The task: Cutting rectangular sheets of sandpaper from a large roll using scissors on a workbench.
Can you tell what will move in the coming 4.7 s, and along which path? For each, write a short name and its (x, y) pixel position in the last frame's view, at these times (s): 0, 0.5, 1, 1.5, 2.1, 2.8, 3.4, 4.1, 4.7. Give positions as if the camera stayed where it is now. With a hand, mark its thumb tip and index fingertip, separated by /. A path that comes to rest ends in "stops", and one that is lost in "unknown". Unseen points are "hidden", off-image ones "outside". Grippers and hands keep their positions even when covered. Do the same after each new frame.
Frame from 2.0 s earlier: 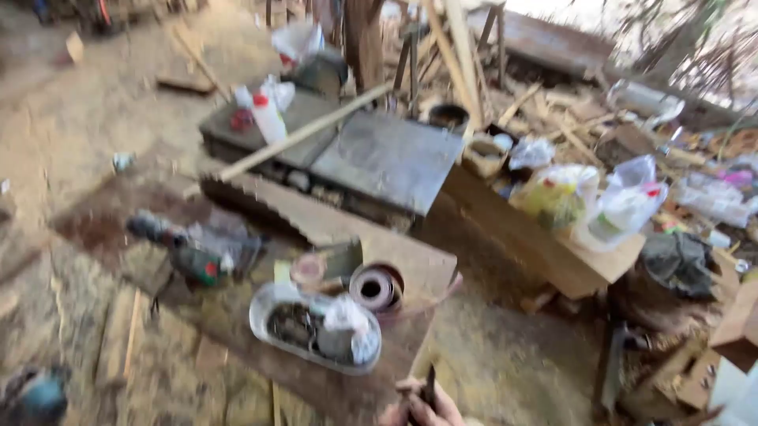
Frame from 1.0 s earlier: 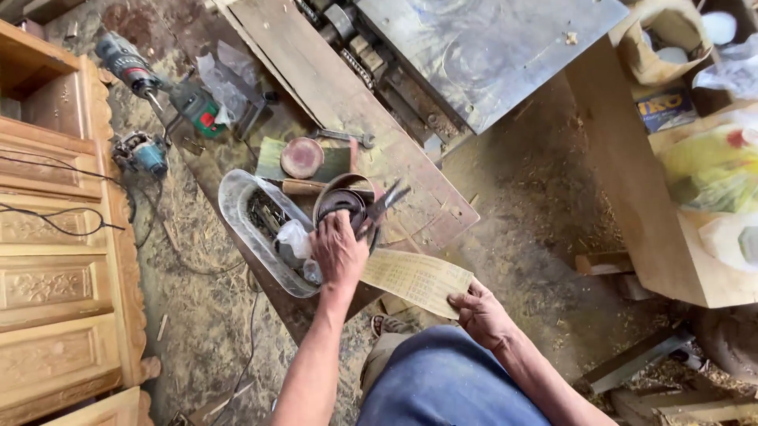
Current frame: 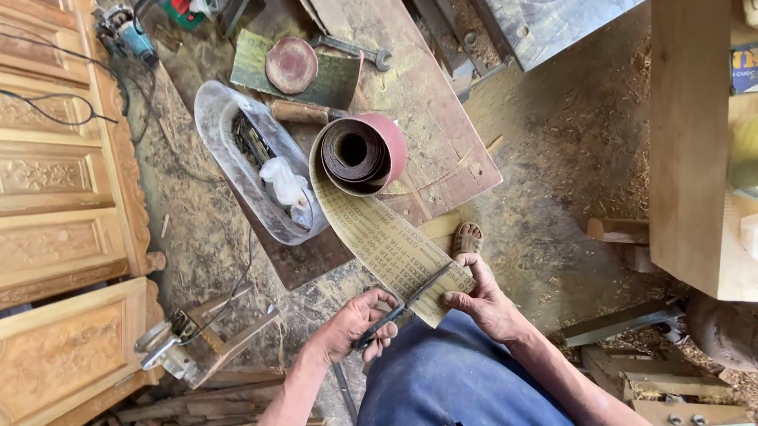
black-handled scissors: (400, 310) (391, 316) (392, 365) (415, 358) (403, 360) (386, 331) (363, 322) (378, 308) (380, 306)
left hand: (393, 327)/(396, 307) (391, 329)/(395, 303) (397, 393)/(385, 368) (427, 366)/(426, 365) (401, 372)/(426, 378) (379, 355)/(377, 338) (351, 356)/(352, 322) (365, 340)/(371, 313) (370, 332)/(367, 312)
right hand: (446, 296)/(455, 268) (437, 302)/(446, 273) (428, 317)/(441, 297) (427, 323)/(423, 303) (436, 318)/(423, 296) (456, 286)/(437, 264) (462, 286)/(453, 259) (455, 291)/(449, 263) (457, 290)/(449, 273)

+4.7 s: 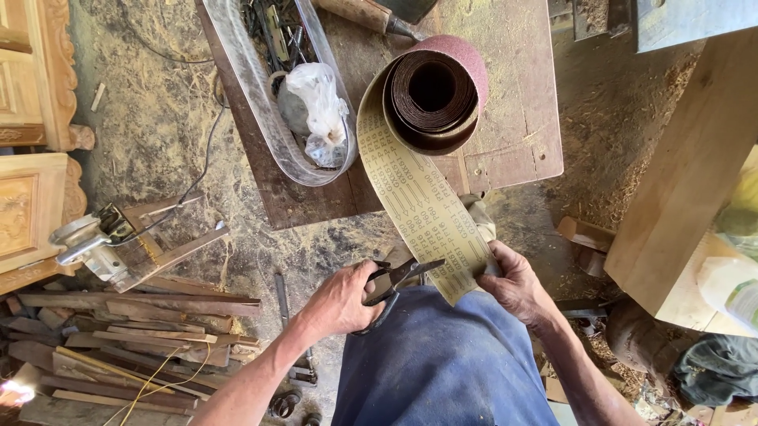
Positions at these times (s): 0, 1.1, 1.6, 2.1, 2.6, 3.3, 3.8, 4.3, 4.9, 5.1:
black-handled scissors: (393, 279) (395, 286) (405, 284) (410, 284) (426, 282) (409, 298) (299, 299) (284, 304) (270, 288) (265, 288)
large red sandpaper roll: (434, 95) (437, 97) (437, 96) (437, 95) (437, 95) (446, 102) (446, 102) (454, 88) (443, 124) (443, 124)
cut sandpaper sheet: hidden hidden hidden hidden hidden (513, 287) (353, 281) (335, 289) (331, 279) (327, 279)
left hand: (378, 307)/(375, 282) (381, 297)/(377, 283) (394, 297)/(387, 285) (409, 298)/(393, 285) (421, 296)/(403, 286) (413, 311)/(401, 293) (323, 288)/(315, 278) (304, 297)/(296, 284) (298, 284)/(295, 264) (294, 285)/(286, 264)
right hand: (476, 279)/(473, 260) (458, 276)/(454, 261) (459, 279)/(456, 255) (459, 282)/(455, 263) (463, 277)/(455, 263) (521, 288)/(518, 286) (446, 216)/(504, 179) (495, 113)/(450, 115) (355, 248)/(366, 197) (366, 236)/(382, 195)

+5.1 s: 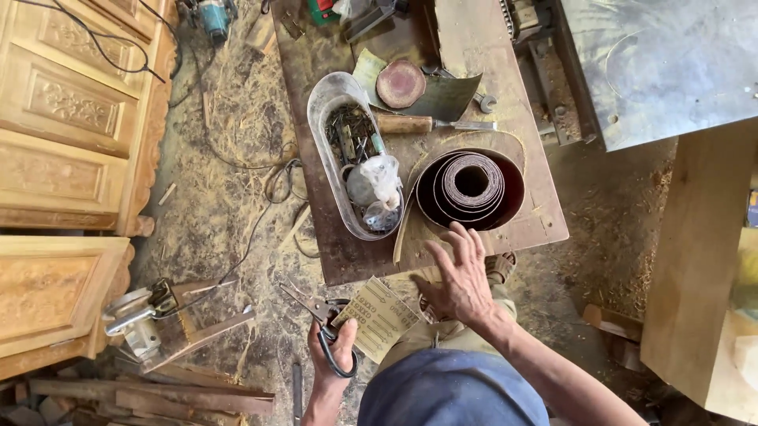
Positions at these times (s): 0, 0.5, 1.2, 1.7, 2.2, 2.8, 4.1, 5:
black-handled scissors: (324, 324) (305, 337) (413, 290) (387, 294) (418, 286) (408, 299) (572, 261) (508, 130)
large red sandpaper roll: (470, 187) (468, 186) (498, 207) (488, 183) (490, 186) (500, 176) (491, 193) (473, 193)
cut sandpaper sheet: (377, 319) (357, 322) (470, 297) (441, 300) (468, 296) (464, 291) hidden (527, 141)
left hand: (351, 321)/(342, 306) (333, 330)/(334, 319) (447, 299)/(439, 282) (424, 304)/(414, 290) (441, 297)/(431, 279) (439, 302)/(434, 301) (568, 245)/(552, 237) (500, 135)/(492, 134)
right hand: (412, 278)/(426, 241) (410, 247)/(410, 230) (529, 272)/(525, 265) (535, 259)/(526, 255) (507, 305)/(502, 285) (497, 291)/(506, 295) (451, 323)/(460, 324) (589, 254)/(562, 224)

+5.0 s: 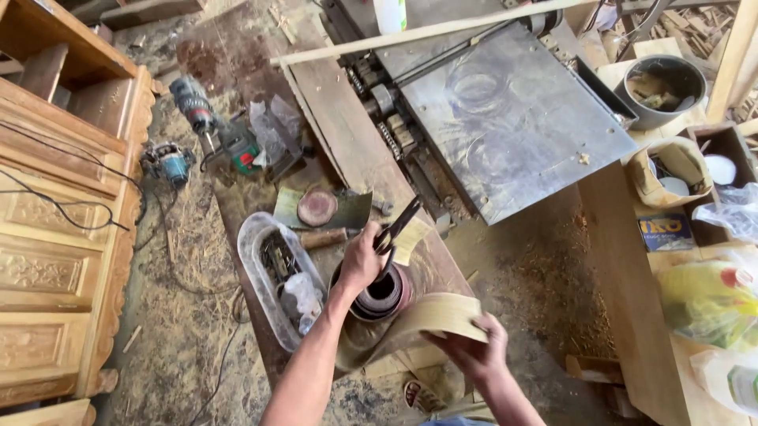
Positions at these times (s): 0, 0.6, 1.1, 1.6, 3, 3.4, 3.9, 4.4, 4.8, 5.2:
black-handled scissors: (393, 234) (318, 252) (396, 188) (470, 60) (493, 247) (502, 247) (502, 247) (500, 251) (482, 272) (485, 278)
large red sandpaper roll: (379, 290) (380, 274) (452, 214) (503, 96) (508, 74) (506, 79) (504, 86) (503, 88) (499, 94) (501, 94)
cut sandpaper sheet: (410, 239) (351, 241) (430, 170) (501, 52) (524, 234) (528, 239) (527, 237) (526, 239) (539, 249) (559, 237)
left hand: (388, 239)/(382, 239) (339, 257)/(336, 259) (419, 180)/(410, 186) (490, 58)/(481, 57) (515, 246)/(500, 251) (526, 247)/(512, 246) (526, 246)/(508, 246) (524, 252)/(512, 247) (487, 275)/(483, 277) (482, 290)/(471, 286)
right hand: (473, 324)/(457, 300) (443, 262)/(413, 269) (515, 196)/(487, 204) (577, 163)/(556, 169) (539, 269)/(535, 259) (535, 269)/(529, 257) (534, 265)/(530, 256) (536, 258)/(531, 253) (548, 249)/(549, 245) (560, 238)/(564, 230)

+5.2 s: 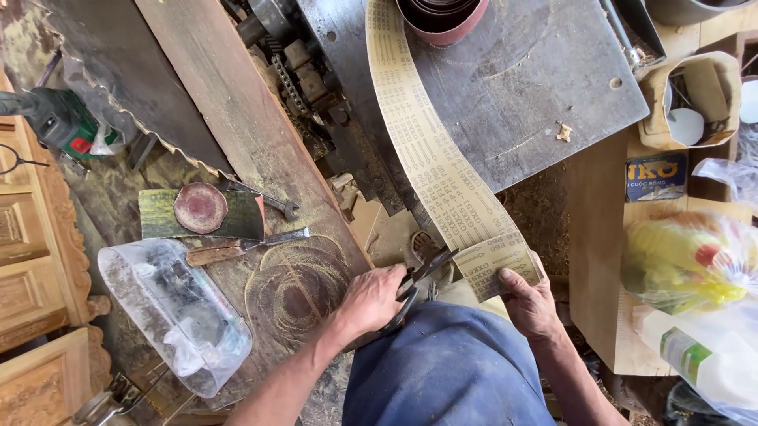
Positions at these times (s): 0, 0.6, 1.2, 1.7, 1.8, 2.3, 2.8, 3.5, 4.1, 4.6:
black-handled scissors: (412, 284) (415, 273) (419, 272) (424, 271) (426, 269) (432, 266) (437, 265) (434, 265) (437, 265) (360, 261)
large red sandpaper roll: (439, 17) (437, 13) (435, 6) (432, 5) (433, 5) outside outside outside outside outside
cut sandpaper sheet: (495, 265) (490, 264) (487, 269) (481, 272) (483, 271) (485, 270) (479, 276) (482, 275) (498, 269) (426, 264)
cut sandpaper sheet: hidden hidden hidden hidden hidden hidden hidden hidden (504, 267) (432, 261)
left hand: (406, 303)/(395, 293) (402, 292)/(399, 277) (408, 280)/(402, 270) (413, 280)/(410, 267) (421, 279)/(413, 265) (430, 280)/(415, 265) (433, 280)/(414, 266) (433, 278)/(409, 271) (457, 278)/(444, 268) (387, 264)/(377, 261)
right hand: (496, 267)/(504, 254) (485, 269)/(493, 250) (496, 277)/(496, 265) (495, 278)/(488, 266) (496, 277)/(487, 265) (493, 281)/(498, 254) (487, 288)/(483, 275) (489, 284)/(491, 287) (508, 280)/(506, 271) (441, 300)/(457, 287)

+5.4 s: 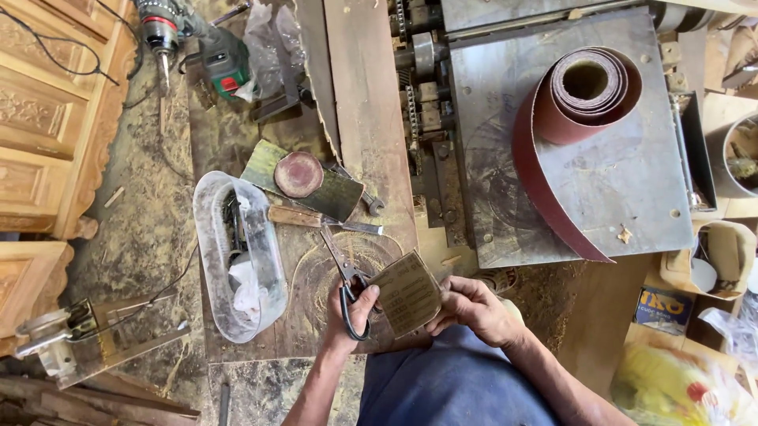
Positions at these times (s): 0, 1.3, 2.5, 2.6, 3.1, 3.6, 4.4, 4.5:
black-handled scissors: (348, 284) (620, 177) (536, 221) (543, 227) (548, 232) (563, 231) (496, 268) (494, 269)
large red sandpaper roll: (586, 95) (586, 95) (590, 95) (590, 94) (583, 93) (571, 93) (567, 93) (565, 93)
cut sandpaper sheet: (406, 292) (637, 220) (542, 256) (543, 260) (538, 262) (536, 262) (564, 269) (564, 271)
cut sandpaper sheet: (410, 290) (323, 289) stops
left hand: (374, 287)/(364, 292) (610, 198)/(595, 196) (534, 240)/(526, 227) (532, 245)/(525, 230) (530, 234)/(536, 226) (547, 231)/(553, 223) (487, 286)/(481, 272) (480, 284)/(477, 272)
right hand: (439, 297)/(434, 306) (639, 264)/(579, 270) (561, 274)/(556, 258) (563, 273)/(560, 254) (549, 268)/(554, 255) (546, 252)/(548, 261) (583, 272)/(593, 269) (583, 274)/(593, 270)

